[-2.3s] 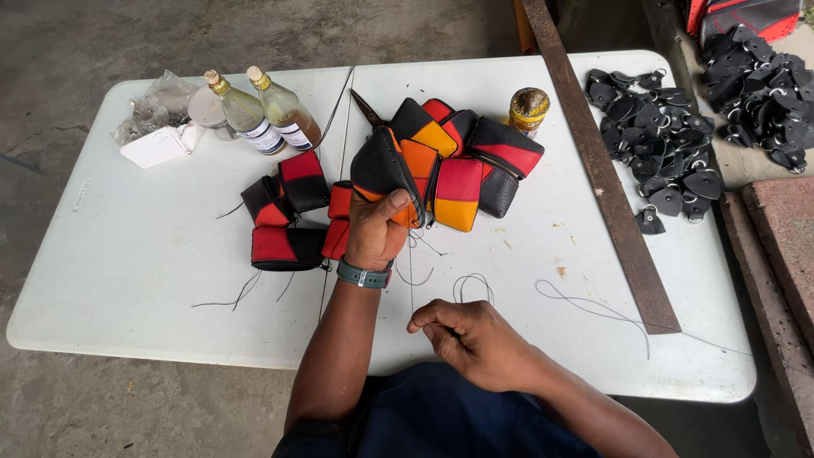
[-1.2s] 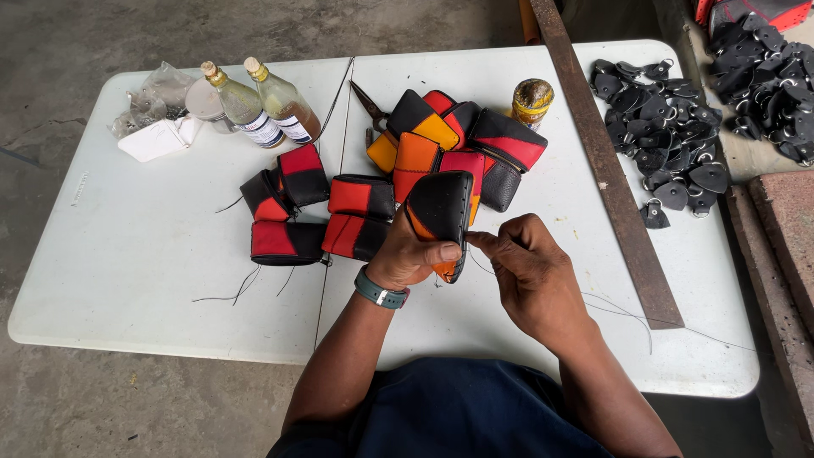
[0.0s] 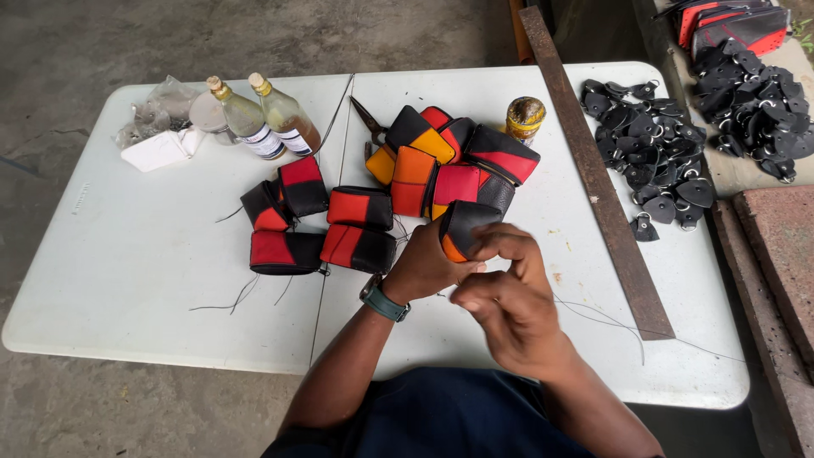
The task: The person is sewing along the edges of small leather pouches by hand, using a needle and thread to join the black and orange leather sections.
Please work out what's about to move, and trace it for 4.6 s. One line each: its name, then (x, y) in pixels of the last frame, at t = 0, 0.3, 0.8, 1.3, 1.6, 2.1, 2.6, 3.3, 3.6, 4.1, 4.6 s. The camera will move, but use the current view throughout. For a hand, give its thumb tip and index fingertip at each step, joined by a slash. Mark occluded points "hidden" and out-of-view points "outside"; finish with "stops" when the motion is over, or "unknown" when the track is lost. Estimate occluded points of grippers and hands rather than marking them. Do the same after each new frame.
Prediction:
black and orange leather pouch: (466, 230) (381, 196) (387, 195) (377, 191) (390, 190) (395, 201) (429, 235) (452, 246) (456, 252) (453, 241) (481, 235)
sewing needle with black thread: (452, 296) (554, 257) (482, 236) (522, 243) (422, 302) (449, 329) (461, 241) (469, 257) (474, 262) (458, 246) (458, 286)
left hand: (484, 268)/(476, 231) (413, 222)/(402, 193) (424, 227)/(413, 201) (406, 216)/(400, 196) (397, 202)/(383, 176) (409, 219)/(400, 191) (436, 258)/(440, 216) (457, 264)/(459, 222) (462, 275)/(468, 234) (474, 264)/(471, 224) (496, 269)/(495, 228)
right hand: (465, 300)/(470, 297) (563, 304)/(575, 279) (490, 270)/(490, 243) (523, 244)/(522, 249) (442, 312)/(430, 308) (482, 331)/(456, 331) (481, 256)/(469, 242) (475, 256)/(473, 254) (478, 258)/(476, 257) (483, 261)/(489, 242) (472, 287)/(467, 286)

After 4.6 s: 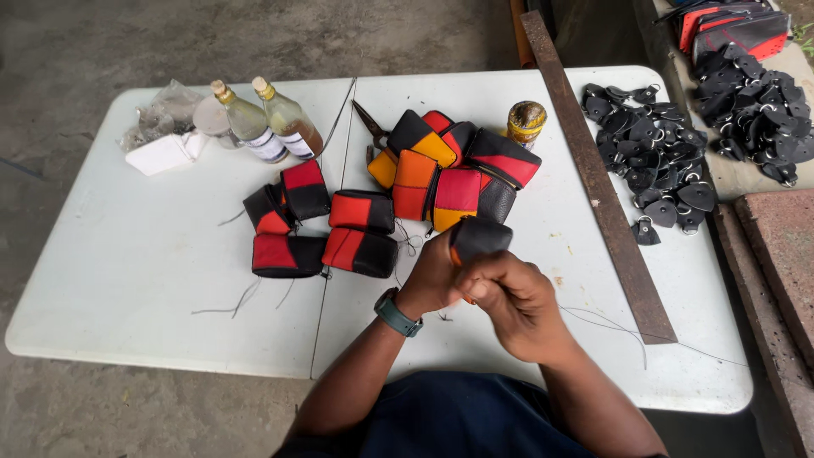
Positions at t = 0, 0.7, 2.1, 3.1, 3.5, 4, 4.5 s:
black and orange leather pouch: (478, 239) (378, 202) (433, 245) (449, 260) (447, 255) (446, 276) hidden
sewing needle with black thread: (455, 290) (570, 225) (473, 239) (469, 260) (453, 251) (453, 273) (451, 305)
left hand: (494, 273)/(493, 232) (411, 224)/(400, 200) (438, 258)/(440, 221) (456, 270)/(462, 239) (466, 269)/(468, 237) (447, 259)/(449, 215) (485, 272)/(475, 244)
right hand: (469, 291)/(465, 290) (571, 241)/(573, 224) (494, 252)/(481, 237) (477, 264)/(474, 261) (479, 256)/(478, 237) (463, 281)/(457, 271) (462, 306)/(460, 304)

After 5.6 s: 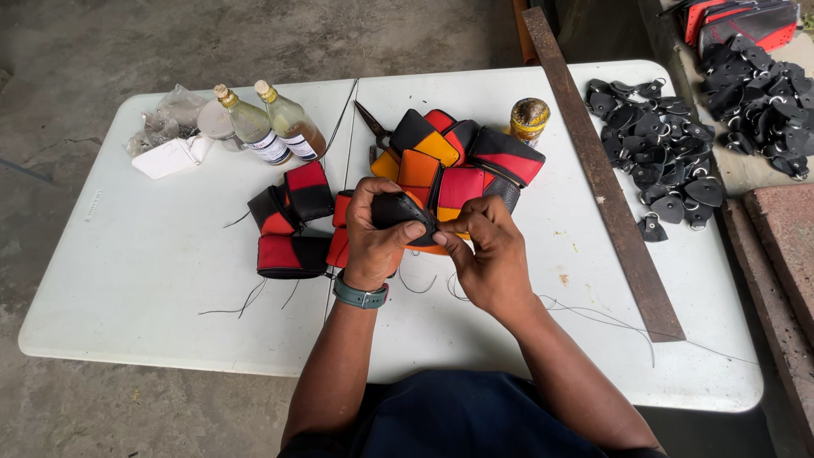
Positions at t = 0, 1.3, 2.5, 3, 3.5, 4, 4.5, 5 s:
black and orange leather pouch: (404, 218) (444, 270) (457, 272) (439, 235) (376, 216) (423, 226) (423, 222) (421, 231)
sewing needle with black thread: (436, 229) (475, 250) (475, 267) (468, 301) (458, 263) (450, 229) (453, 226) (434, 280)
left hand: (419, 225)/(396, 190) (451, 269)/(446, 221) (476, 279)/(472, 234) (463, 236)/(447, 205) (375, 202)/(360, 183) (439, 222)/(419, 199) (441, 219)/(422, 196) (430, 222)/(413, 198)
right hand: (436, 233)/(442, 221) (492, 269)/(481, 249) (483, 275)/(488, 253) (480, 304)/(472, 299) (684, 238)/(707, 231) (451, 231)/(458, 225) (454, 234)/(463, 229) (452, 285)/(441, 284)

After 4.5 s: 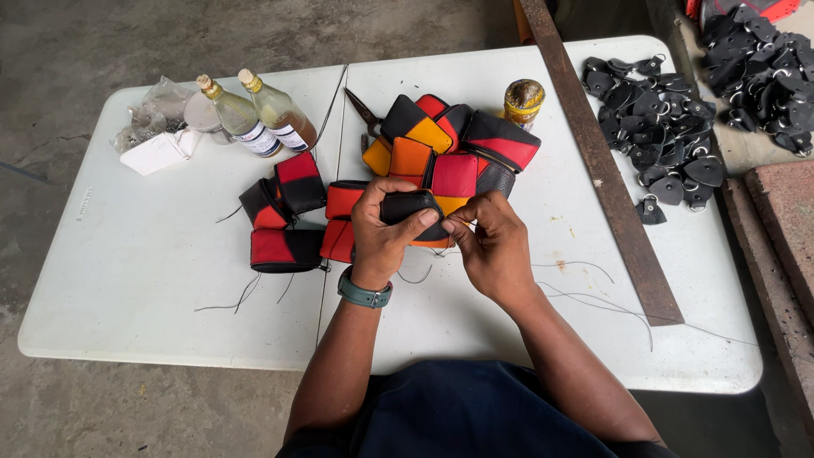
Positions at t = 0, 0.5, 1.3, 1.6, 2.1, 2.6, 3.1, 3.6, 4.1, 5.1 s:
black and orange leather pouch: (415, 216) (413, 225) (444, 271) (445, 272) (450, 282) (453, 279) (453, 270) (342, 200) (419, 224) (440, 268)
sewing needle with black thread: (445, 220) (427, 275) (466, 246) (470, 246) (476, 261) (484, 262) (444, 265) (450, 245) (455, 228) (538, 184)
left hand: (433, 213)/(413, 190) (422, 216)/(405, 192) (447, 263)/(449, 223) (453, 261)/(454, 223) (460, 272)/(464, 236) (465, 275)/(466, 239) (488, 272)/(476, 235) (354, 187)/(328, 175) (413, 213)/(403, 193) (445, 264)/(444, 233)
right hand: (446, 228)/(456, 222) (446, 279)/(434, 279) (486, 262)/(474, 247) (498, 265)/(476, 246) (479, 263)/(475, 258) (490, 263)/(490, 253) (448, 297)/(438, 291) (697, 241)/(699, 239) (457, 243)/(465, 228) (530, 230)/(526, 213)

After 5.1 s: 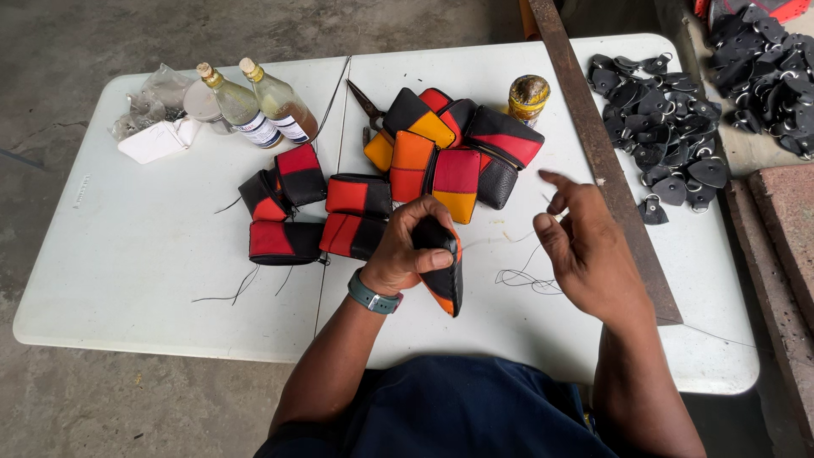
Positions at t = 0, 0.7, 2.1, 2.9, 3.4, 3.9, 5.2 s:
black and orange leather pouch: (440, 262) (448, 273) (455, 245) (420, 228) (418, 226) (422, 235) (451, 266)
sewing needle with black thread: (542, 178) (472, 249) (436, 328) (456, 224) (445, 259) (417, 303) (483, 270)
left hand: (446, 258)/(445, 226) (459, 268)/(459, 237) (471, 246)/(457, 224) (419, 229)/(408, 205) (425, 228)/(411, 206) (424, 234)/(412, 209) (465, 287)/(457, 259)
right hand: (533, 226)/(529, 208) (501, 268)/(481, 252) (453, 310)/(448, 305) (461, 248)/(468, 228) (451, 257)/(443, 258) (436, 312)/(427, 307) (485, 271)/(480, 267)

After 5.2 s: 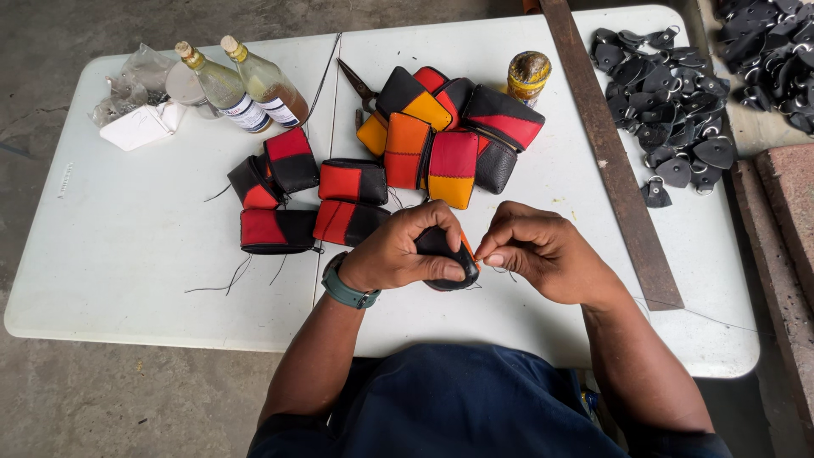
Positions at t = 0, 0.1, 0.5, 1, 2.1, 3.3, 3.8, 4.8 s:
black and orange leather pouch: (448, 256) (449, 255) (459, 256) (452, 260) (403, 191) (447, 204) (445, 203) (451, 214)
sewing needle with black thread: (481, 260) (477, 261) (462, 271) (443, 251) (428, 204) (484, 187) (478, 191) (496, 210)
left hand: (462, 277)/(454, 249) (469, 273)/(458, 249) (477, 266)/(472, 243) (472, 235)/(471, 224) (417, 189)/(399, 178) (442, 175)/(429, 170) (444, 183)/(441, 182) (467, 214)/(460, 198)
right hand: (483, 260)/(478, 256) (484, 261)/(482, 258) (495, 254)/(492, 240) (471, 273)/(445, 269) (427, 205)/(443, 203) (511, 205)/(503, 187) (495, 209)/(482, 188) (507, 221)/(502, 214)

